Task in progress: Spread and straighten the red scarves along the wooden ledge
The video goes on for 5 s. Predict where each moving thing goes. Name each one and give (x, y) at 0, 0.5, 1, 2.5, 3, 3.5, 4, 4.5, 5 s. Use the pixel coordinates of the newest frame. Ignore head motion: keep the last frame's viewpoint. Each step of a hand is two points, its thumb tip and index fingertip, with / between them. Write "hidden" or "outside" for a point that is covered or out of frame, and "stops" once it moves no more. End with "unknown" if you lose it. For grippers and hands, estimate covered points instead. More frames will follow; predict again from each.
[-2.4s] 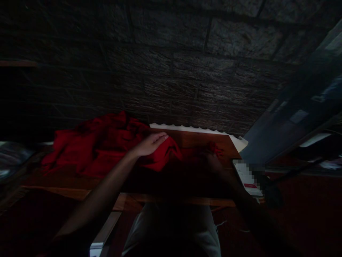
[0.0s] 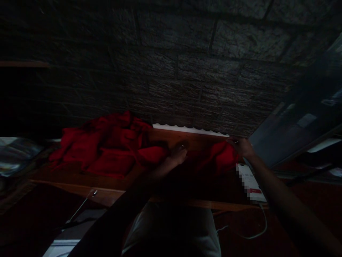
red scarf cloth: (158, 155) (157, 154) (169, 161) (166, 146) (163, 143) (168, 143) (171, 148) (166, 156) (171, 159)
left hand: (188, 156)/(187, 153) (182, 152)/(183, 154) (170, 149)/(171, 152) unknown
right hand: (226, 139)/(226, 142) (225, 148)/(227, 149) unknown

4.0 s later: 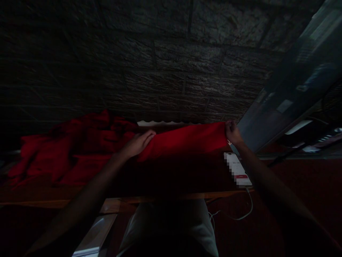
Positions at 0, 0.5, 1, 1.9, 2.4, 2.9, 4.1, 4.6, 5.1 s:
red scarf cloth: (158, 146) (153, 156) (159, 158) (151, 150) (149, 150) (148, 154) (153, 148) (145, 144) (149, 158)
left hand: (153, 136)/(156, 136) (144, 168)/(147, 168) (157, 161)/(160, 159) (149, 150)/(149, 138) (135, 155)/(137, 154) (131, 167)/(137, 165) (136, 153)/(145, 144) (103, 150)/(113, 151) (143, 194)/(149, 175)
right hand: (226, 123)/(225, 124) (229, 147)/(229, 148) (217, 149)/(222, 153) (210, 146)/(212, 145) (212, 132)/(212, 133) (161, 147)/(161, 138) (176, 119)/(176, 123) unknown

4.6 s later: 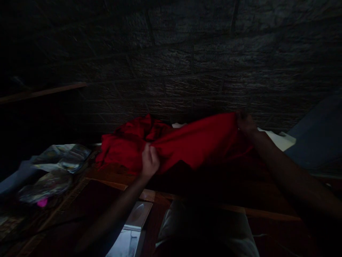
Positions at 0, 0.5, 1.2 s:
red scarf cloth: (184, 145) (186, 158) (177, 156)
left hand: (153, 148)/(159, 149) (183, 192)/(187, 175) (166, 165)/(170, 158)

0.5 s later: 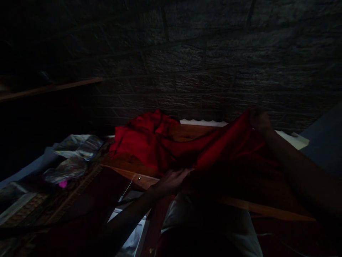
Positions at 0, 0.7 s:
red scarf cloth: (192, 151) (184, 150)
left hand: (189, 182)/(193, 167) (173, 158)/(177, 151)
right hand: (251, 109)/(248, 111) (191, 164)/(191, 154)

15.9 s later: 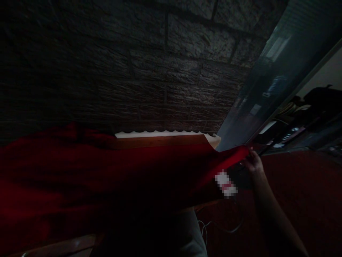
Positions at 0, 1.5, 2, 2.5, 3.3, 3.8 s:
red scarf cloth: (123, 175) (119, 184) (122, 184) (121, 188) (119, 184) (126, 170)
left hand: (146, 229)/(149, 212) (133, 228)/(136, 213) (111, 226)/(126, 216) (75, 229)/(88, 215) (69, 181)/(75, 176) (113, 155)/(113, 155)

